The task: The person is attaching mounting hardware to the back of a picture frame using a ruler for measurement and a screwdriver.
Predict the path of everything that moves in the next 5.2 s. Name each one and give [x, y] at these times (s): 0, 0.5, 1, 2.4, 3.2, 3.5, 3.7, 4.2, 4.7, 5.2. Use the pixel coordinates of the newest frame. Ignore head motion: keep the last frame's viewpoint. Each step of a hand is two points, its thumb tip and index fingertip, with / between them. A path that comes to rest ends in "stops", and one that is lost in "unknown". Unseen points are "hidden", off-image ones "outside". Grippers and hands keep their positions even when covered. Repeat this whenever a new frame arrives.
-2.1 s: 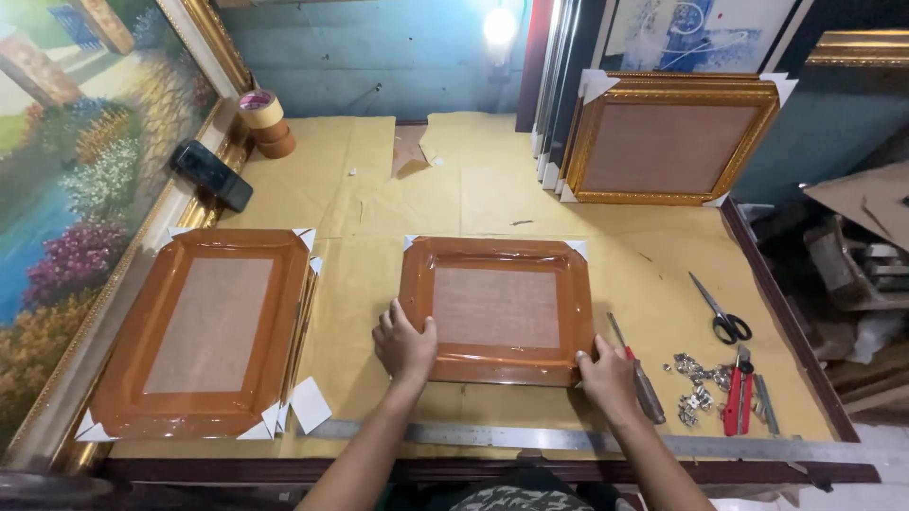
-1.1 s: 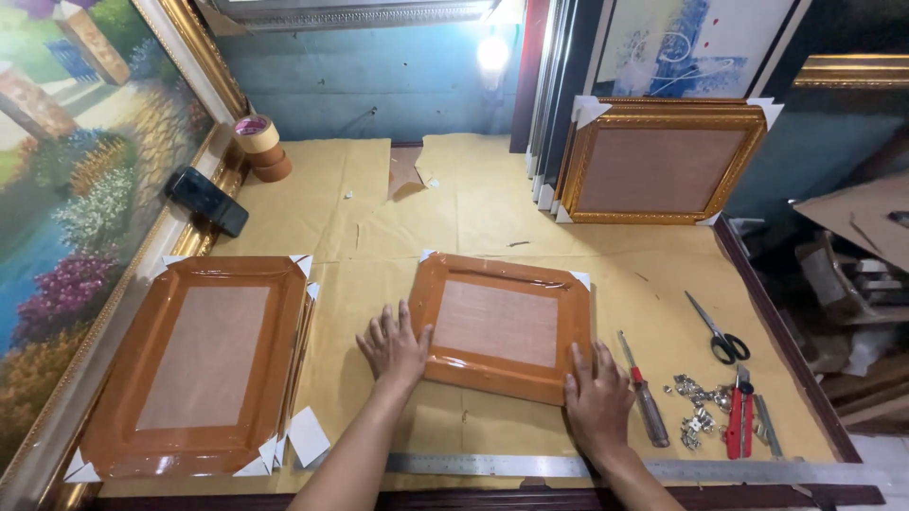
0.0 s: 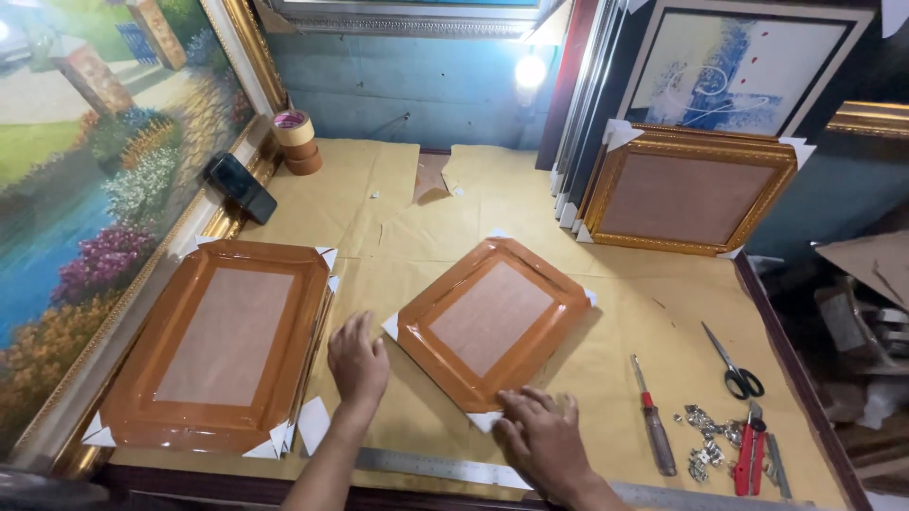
brown-taped picture frame with white corners: [491, 318] [496, 317] [509, 335] stops
long steel ruler: [604, 491] [604, 491] [604, 491] [604, 491] [604, 491] [618, 488] [623, 496] [668, 443] [686, 388] [668, 384]
left hand: [375, 340]/[370, 314] [472, 376]/[446, 346] [460, 379]/[436, 343] [462, 386]/[436, 349] [495, 470]/[478, 439] [489, 478]/[475, 453] [489, 477]/[476, 459] [460, 443]/[443, 426] [454, 374]/[436, 368] [452, 372]/[422, 373]
right hand: [500, 421]/[497, 394] [561, 352]/[564, 330] [587, 391]/[584, 371] [588, 392]/[584, 374] [590, 503]/[576, 460] [592, 499]/[588, 474] [600, 501]/[599, 509] [666, 439]/[692, 460] [673, 378]/[695, 401] [663, 368]/[675, 384]

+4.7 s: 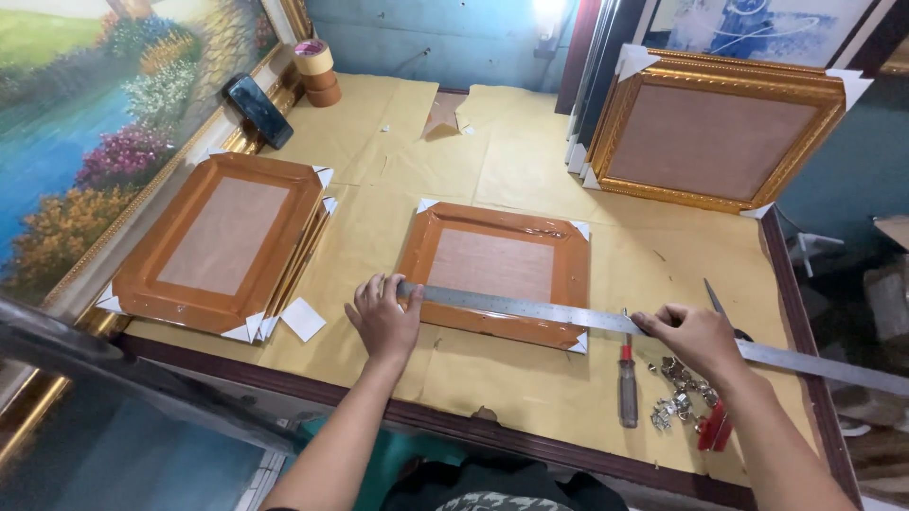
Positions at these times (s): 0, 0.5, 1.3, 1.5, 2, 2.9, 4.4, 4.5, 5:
long steel ruler: [649, 326] [636, 325] [638, 319] [633, 316] [625, 313] [615, 312] stops
screwdriver with red and gray handle: [626, 368] [626, 368] [622, 368] [627, 369] [587, 333] [555, 304] [538, 307] [537, 314] [543, 314]
left hand: [418, 290]/[404, 284] [422, 292]/[391, 288] [416, 285]/[387, 283] stops
right hand: [634, 313]/[656, 340] [632, 308]/[646, 328] [607, 356]/[610, 344] [616, 345]/[606, 350] [577, 312]/[581, 277] [523, 269]/[514, 265] [493, 290]/[496, 295] [496, 287]/[502, 293] [504, 295]/[514, 300]

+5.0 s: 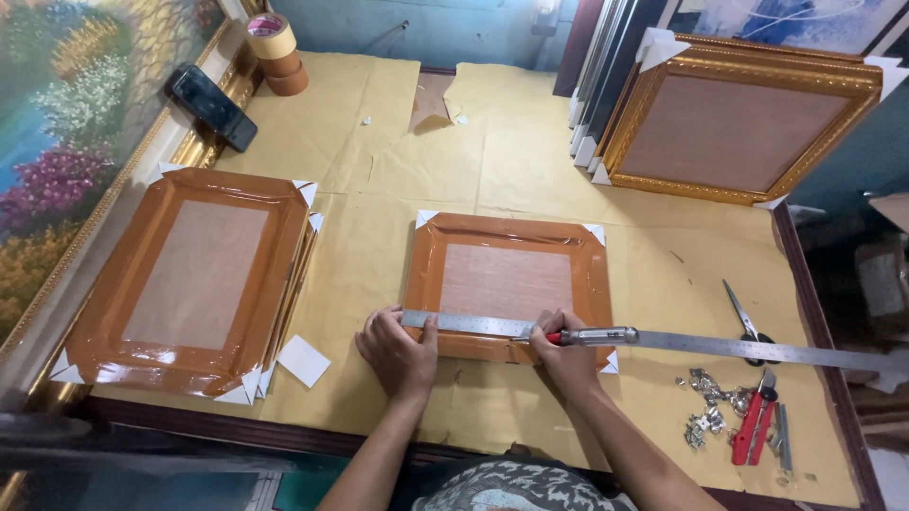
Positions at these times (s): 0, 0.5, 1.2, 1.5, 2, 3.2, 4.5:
long steel ruler: [656, 341] [655, 340] [658, 345] [663, 350] [674, 352] [655, 478] outside
screwdriver with red and gray handle: [572, 338] [570, 338] [570, 337] [623, 317] [656, 361] [607, 462] outside
left hand: [432, 320]/[401, 317] [431, 320]/[401, 317] [430, 320]/[400, 318] [431, 322]/[400, 319] [432, 321]/[401, 319] [468, 433]/[445, 407] [443, 480]/[446, 455]
right hand: [534, 325]/[545, 331] [532, 329]/[543, 336] [533, 330]/[544, 338] [586, 295]/[579, 303] [658, 358]/[644, 335] [608, 457]/[596, 437] outside/[689, 495]

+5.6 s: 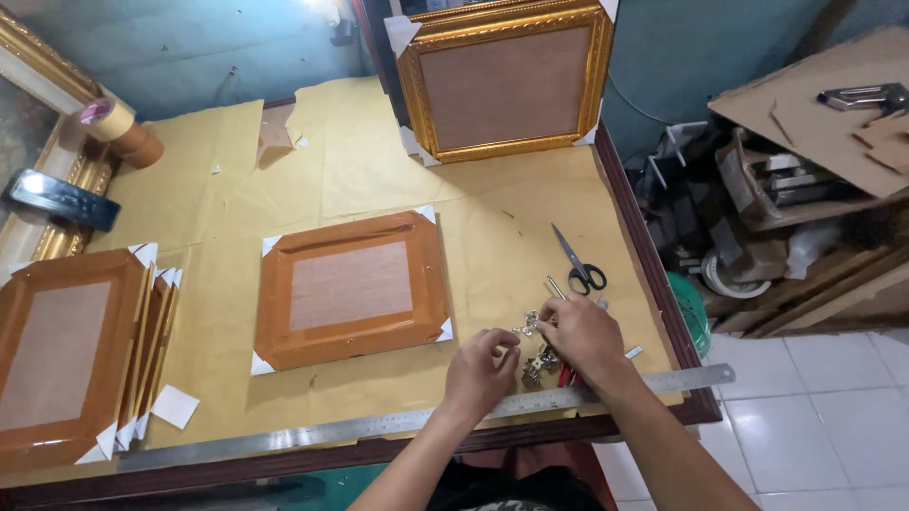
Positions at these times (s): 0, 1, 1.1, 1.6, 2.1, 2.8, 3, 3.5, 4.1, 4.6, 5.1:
screwdriver with red and gray handle: [564, 302] [562, 312] [571, 316] [553, 347] [549, 357] [548, 355] [548, 354] [549, 347] [513, 317] [453, 302] [376, 301]
small metal frame hanger: [520, 332] [519, 340] [520, 340] [514, 342] [511, 344] [517, 343] [516, 343] [514, 345] [473, 339] [419, 326] [346, 336]
left hand: [516, 352]/[517, 344] [514, 350]/[513, 333] [522, 349]/[517, 328] [510, 356]/[509, 347] [506, 357]/[504, 348] [514, 356]/[514, 348] [513, 352]/[514, 346] [509, 360]/[511, 351] [473, 344]/[469, 345] [414, 328]/[413, 331] [342, 340]/[340, 342]
right hand: [541, 329]/[541, 323] [536, 326]/[537, 327] [537, 327]/[538, 328] [539, 372]/[532, 375] [537, 382]/[529, 383] [534, 381]/[531, 379] [528, 381]/[533, 380] [531, 380]/[535, 376] [478, 333]/[486, 344] [419, 326]/[428, 330] [361, 318]/[352, 314]

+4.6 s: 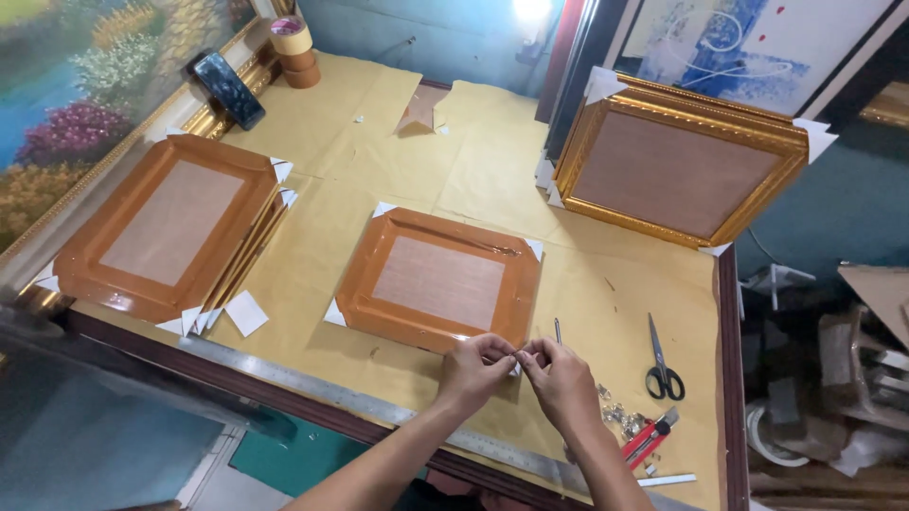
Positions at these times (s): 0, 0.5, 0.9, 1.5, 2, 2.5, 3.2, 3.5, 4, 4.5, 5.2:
screwdriver with red and gray handle: [560, 348] [489, 314] [447, 348] [448, 337] [443, 313] [435, 320] [424, 326] [419, 325] [418, 317] [413, 311] [416, 307]
small metal frame hanger: [517, 355] [436, 329] [389, 324] [405, 317] [406, 318] [405, 320] [395, 320] [392, 319] [399, 320] [407, 324] [412, 327]
left hand: [517, 357]/[513, 358] [434, 332]/[431, 333] [388, 325]/[385, 328] [401, 318]/[402, 319] [404, 319]/[403, 320] [403, 321]/[402, 323] [386, 323]/[393, 318] [384, 322]/[391, 318] [390, 322]/[399, 319] [399, 322]/[409, 322] [405, 322]/[415, 319]
right hand: [519, 355]/[523, 362] [468, 323]/[460, 316] [427, 351]/[418, 351] [429, 363]/[448, 335] [443, 331]/[457, 324] [441, 339]/[453, 323] [429, 343]/[438, 324] [422, 340]/[433, 321] [418, 321]/[440, 314] [422, 320]/[420, 305] [424, 316]/[416, 302]

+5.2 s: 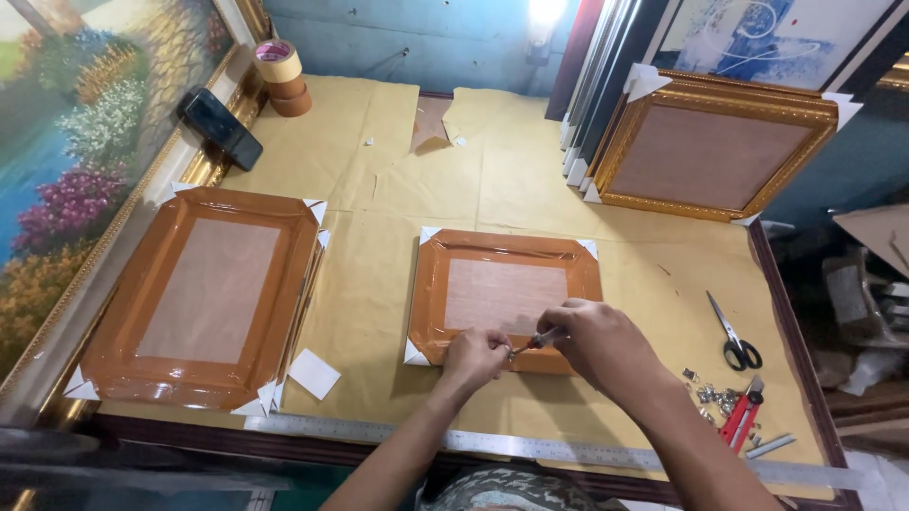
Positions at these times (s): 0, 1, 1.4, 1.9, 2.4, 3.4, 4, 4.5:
left hand: [504, 350]/[508, 345] [515, 403]/[524, 362] [508, 404]/[516, 366] [502, 406]/[511, 370] [504, 406]/[515, 370] stops
right hand: [558, 345]/[543, 332] [528, 317]/[552, 338] [534, 334]/[546, 313] [536, 312]/[562, 326] [536, 341]/[543, 347] [538, 333]/[546, 334] [532, 331]/[546, 344] [534, 341]/[540, 343]

